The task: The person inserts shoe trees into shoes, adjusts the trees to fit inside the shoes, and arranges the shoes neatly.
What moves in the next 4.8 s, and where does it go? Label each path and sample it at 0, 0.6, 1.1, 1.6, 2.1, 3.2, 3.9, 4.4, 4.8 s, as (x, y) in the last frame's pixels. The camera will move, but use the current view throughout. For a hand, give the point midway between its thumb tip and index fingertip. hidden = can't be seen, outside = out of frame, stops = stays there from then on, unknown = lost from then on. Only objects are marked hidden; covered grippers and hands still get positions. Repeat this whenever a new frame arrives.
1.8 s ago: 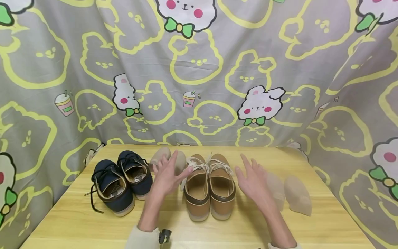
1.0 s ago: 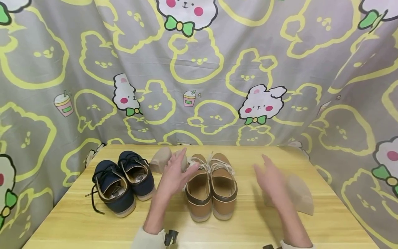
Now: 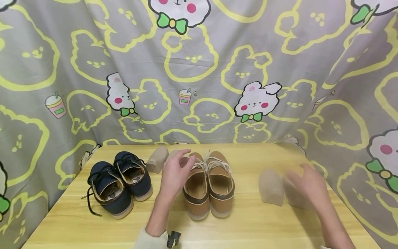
beige shoe tree: (295, 192) (295, 192) (293, 187) (292, 184) (291, 173) (285, 165) (282, 164) stops
left hand: (194, 154) (204, 159) (205, 161) (208, 166) (195, 162) (213, 165) (227, 178) stops
right hand: (297, 168) (297, 185) (300, 191) (297, 180) (295, 177) (288, 168) (285, 170) stops

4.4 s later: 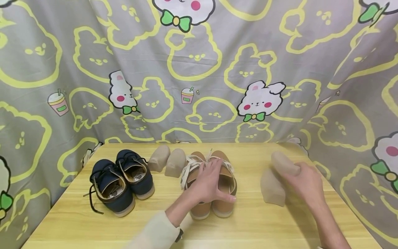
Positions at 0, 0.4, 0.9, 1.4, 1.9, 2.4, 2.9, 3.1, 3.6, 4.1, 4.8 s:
beige shoe tree: (285, 166) (285, 166) (284, 166) (284, 166) (281, 165) (277, 164) (269, 162) (266, 161) (255, 158) (249, 160) (244, 170)
right hand: (288, 171) (288, 171) (288, 171) (287, 171) (285, 169) (282, 166) (276, 164) (273, 162) (262, 158) (258, 157) (256, 165)

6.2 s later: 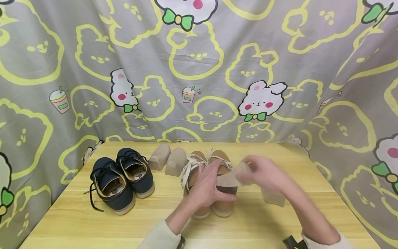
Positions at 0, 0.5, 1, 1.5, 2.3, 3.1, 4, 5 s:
beige shoe tree: (234, 177) (233, 177) (232, 177) (229, 176) (230, 177) (227, 180) stops
right hand: (239, 171) (238, 172) (237, 173) (233, 174) (231, 172) (225, 177) (227, 176) (229, 177)

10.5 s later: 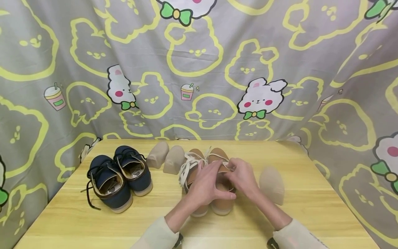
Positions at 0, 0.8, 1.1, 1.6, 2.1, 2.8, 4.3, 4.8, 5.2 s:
right hand: (225, 175) (226, 174) (226, 174) (226, 174) (224, 172) (226, 172) (255, 169) (271, 172) (267, 182)

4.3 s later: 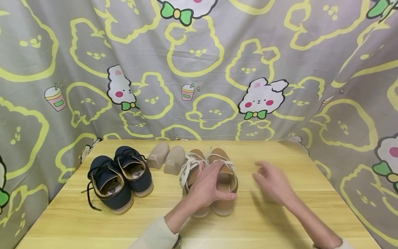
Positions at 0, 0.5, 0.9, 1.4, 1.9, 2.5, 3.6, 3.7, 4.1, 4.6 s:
beige shoe tree: (270, 196) (270, 196) (271, 184) (267, 181) (266, 179) (259, 176) (256, 170) stops
left hand: (232, 180) (231, 180) (231, 180) (232, 180) (231, 180) (231, 180) (211, 176) (207, 179) (202, 183) (203, 183)
right hand: (256, 169) (272, 173) (268, 183) (273, 184) (274, 182) (270, 175) (264, 169) stops

